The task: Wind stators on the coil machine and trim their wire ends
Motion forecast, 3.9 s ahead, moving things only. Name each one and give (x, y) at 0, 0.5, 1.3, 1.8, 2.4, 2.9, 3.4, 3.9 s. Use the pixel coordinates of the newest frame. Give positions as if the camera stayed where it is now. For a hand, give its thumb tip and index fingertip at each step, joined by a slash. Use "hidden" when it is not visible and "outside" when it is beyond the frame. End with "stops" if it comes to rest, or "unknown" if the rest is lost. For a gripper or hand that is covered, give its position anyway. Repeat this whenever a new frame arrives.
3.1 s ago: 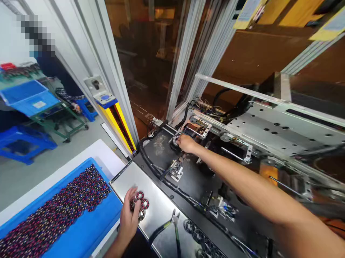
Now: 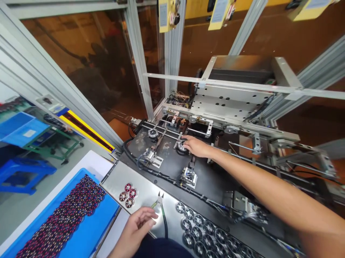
unwound dark stator core: (189, 240) (189, 240) (179, 239) outside outside (233, 169) (222, 162) (221, 162)
left hand: (155, 216)/(155, 212) (158, 228)/(160, 224) (181, 247)/(180, 243) outside outside (172, 238)/(178, 225) (174, 231)/(183, 224) (180, 232)/(180, 227)

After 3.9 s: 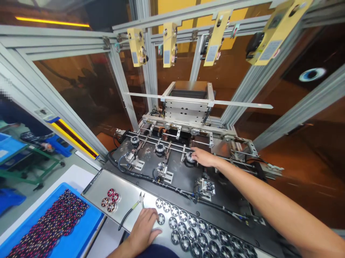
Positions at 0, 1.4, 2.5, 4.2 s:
unwound dark stator core: (161, 219) outside (233, 168) hidden
left hand: (159, 227)/(160, 221) outside/(118, 238) (117, 220)/(117, 202) (115, 223)/(118, 213)
right hand: (187, 158)/(187, 155) outside (229, 166)/(229, 163) unknown

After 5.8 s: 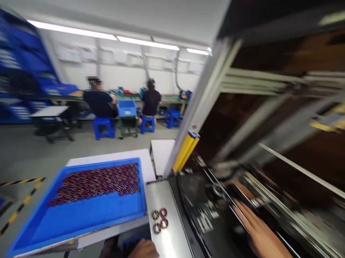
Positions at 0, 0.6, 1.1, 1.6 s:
left hand: (154, 255)/(156, 249) outside outside outside
right hand: (231, 207)/(223, 193) (218, 201)/(217, 192) unknown

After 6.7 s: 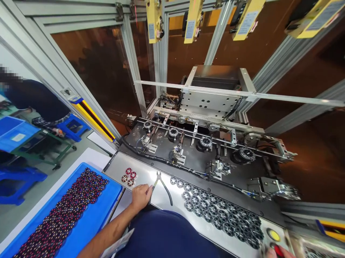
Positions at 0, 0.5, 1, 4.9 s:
left hand: (152, 185)/(147, 191) (151, 185)/(147, 191) (150, 185)/(147, 192) (141, 188)/(141, 199)

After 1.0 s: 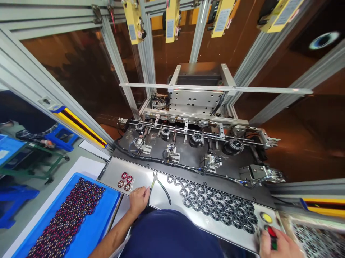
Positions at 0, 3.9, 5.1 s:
left hand: (148, 187)/(145, 194) (138, 192)/(139, 203) (141, 135)/(143, 128)

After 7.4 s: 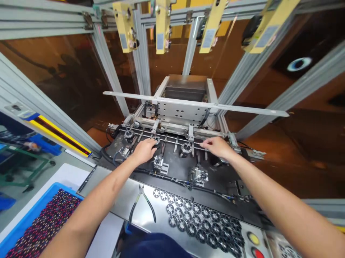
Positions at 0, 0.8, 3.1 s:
left hand: (155, 147)/(159, 141) (184, 159)/(188, 149) (209, 168)/(228, 159)
right hand: (195, 144)/(197, 147) (190, 136)/(192, 135) (231, 151)/(230, 153)

